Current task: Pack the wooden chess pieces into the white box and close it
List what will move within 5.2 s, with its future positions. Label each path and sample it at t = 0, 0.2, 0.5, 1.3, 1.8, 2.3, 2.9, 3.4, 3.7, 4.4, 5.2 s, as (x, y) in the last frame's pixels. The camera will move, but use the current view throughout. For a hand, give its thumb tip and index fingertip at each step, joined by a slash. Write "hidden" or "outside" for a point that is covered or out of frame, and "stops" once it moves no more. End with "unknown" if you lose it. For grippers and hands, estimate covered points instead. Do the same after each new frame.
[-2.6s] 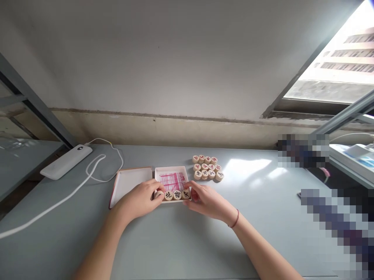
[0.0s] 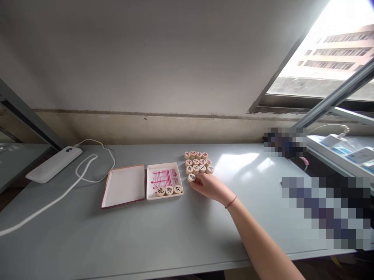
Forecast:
wooden chess piece, black character: (161, 191) (161, 191) (161, 191) (162, 190) (170, 188) (199, 179) hidden hidden hidden hidden hidden
wooden chess piece, black character: hidden hidden hidden hidden hidden (163, 179) (177, 189) (199, 177) stops
right hand: (194, 184)/(202, 187) (195, 184)/(204, 186) (188, 195)/(199, 196) (182, 193)/(190, 199) (173, 192)/(171, 189) (203, 179)/(210, 184) (179, 194)/(181, 196) (205, 178)/(211, 182) (199, 184)/(209, 185) (191, 186)/(202, 189) (177, 188)/(178, 188)

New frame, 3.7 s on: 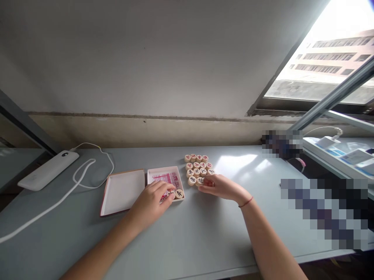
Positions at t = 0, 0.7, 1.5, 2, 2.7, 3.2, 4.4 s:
wooden chess piece, black character: (172, 194) (172, 197) (176, 193) (209, 178) hidden hidden hidden
wooden chess piece, black character: hidden hidden hidden (175, 192) (179, 199) (197, 188) (206, 178)
left hand: (172, 193)/(175, 192) (172, 201)/(173, 195) (176, 197)/(182, 184) (174, 196)/(180, 186) (179, 204)/(184, 194) (183, 207)/(184, 183) (180, 201)/(187, 193)
right hand: (200, 188)/(210, 189) (193, 190)/(204, 194) (179, 194)/(179, 193) (208, 176)/(217, 182) (192, 190)/(203, 195) (197, 190)/(207, 197) (205, 192)/(215, 191)

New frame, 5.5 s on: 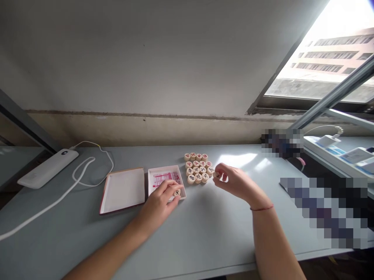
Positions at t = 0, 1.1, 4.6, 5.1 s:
folded red-lined chessboard sheet: (165, 179) (165, 179) (209, 203) (206, 196)
wooden chess piece, black character: (177, 193) (189, 190) (213, 176) (213, 176)
left hand: (177, 195)/(184, 189) (185, 207)/(190, 193) unknown
right hand: (216, 179)/(217, 178) (192, 188)/(197, 196) (213, 194)/(212, 182) (205, 202)/(200, 194)

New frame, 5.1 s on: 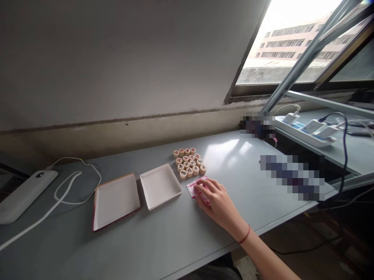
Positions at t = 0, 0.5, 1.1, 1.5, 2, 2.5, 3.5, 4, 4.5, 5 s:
white box: (161, 186) (153, 185) (157, 178) stops
folded red-lined chessboard sheet: (199, 188) (205, 191) (205, 191) (205, 191) (205, 191) (205, 191) (205, 191) (205, 191) (199, 191) (202, 198)
right hand: (198, 194)/(193, 188) (161, 205)/(162, 198) (162, 198)/(161, 193) (162, 212)/(165, 214) (159, 241)/(164, 239) (158, 239)/(164, 236) (160, 237)/(169, 236) (160, 238)/(169, 238) (208, 185)/(199, 182) (210, 186)/(209, 192)

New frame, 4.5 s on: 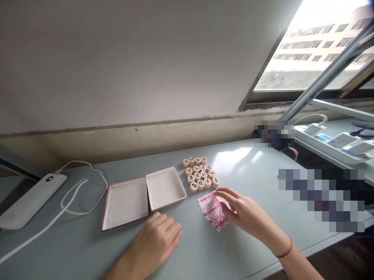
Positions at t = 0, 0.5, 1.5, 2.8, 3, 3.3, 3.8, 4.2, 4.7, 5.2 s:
white box: (166, 188) (168, 190) (172, 206) (172, 210) stops
folded red-lined chessboard sheet: (214, 210) (218, 218) (171, 210) (170, 216) stops
wooden chess piece, red character: (186, 162) (186, 162) (186, 162) (176, 171) (173, 173) (160, 196) (158, 197) (157, 195) stops
wooden chess piece, red character: hidden hidden hidden hidden hidden hidden (176, 188) (160, 197) hidden hidden
wooden chess piece, red character: (192, 160) (192, 160) (192, 160) (192, 160) (192, 160) (192, 160) (192, 160) (192, 160) (192, 160) (183, 170)
left hand: (178, 230)/(178, 239) (159, 210)/(165, 212) (164, 230)/(160, 234) (160, 196)/(161, 196) (161, 198)/(163, 185) (159, 200)/(164, 190) (158, 199)/(160, 196) (152, 201)/(157, 186) (157, 199)/(160, 185) (157, 195)/(161, 186)
right hand: (224, 203)/(213, 198) (226, 204)/(224, 210) (180, 198)/(176, 198) (186, 165)/(180, 161) (170, 177)/(167, 164) (169, 194)/(168, 182) (176, 193)/(169, 187) (162, 200)/(159, 197) (174, 183)/(170, 181) (190, 165)/(185, 159)

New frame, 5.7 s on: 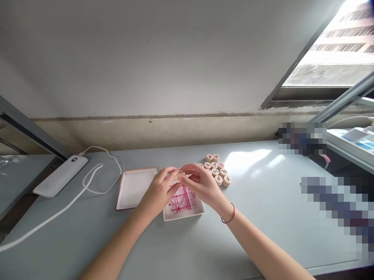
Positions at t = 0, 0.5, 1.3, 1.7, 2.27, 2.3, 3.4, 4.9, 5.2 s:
wooden chess piece, red character: (181, 175) (175, 186) hidden hidden hidden hidden hidden hidden hidden
wooden chess piece, red character: hidden (188, 178) (174, 183) hidden hidden hidden (174, 184) hidden hidden
wooden chess piece, red character: (209, 157) (209, 157) (209, 157) (205, 156) (200, 155) (196, 159) (181, 184) hidden hidden
wooden chess piece, red character: (216, 157) (216, 157) (216, 157) (216, 157) (216, 157) (216, 157) (216, 157) (190, 175) (190, 186)
left hand: (181, 183)/(185, 171) (175, 185)/(175, 187) (170, 190)/(175, 181) (175, 186)/(177, 182) (179, 183)/(178, 170) (180, 183)/(179, 170) (174, 187)/(175, 178) (187, 182)/(191, 173) (185, 188)/(189, 188)
right hand: (179, 177)/(181, 172) (186, 181)/(184, 176) (179, 187)/(178, 187) (206, 156)/(204, 152) (197, 158)/(196, 154) (193, 161)/(192, 156) (186, 186)/(180, 183) (190, 177)/(190, 174) (197, 173)/(197, 170)

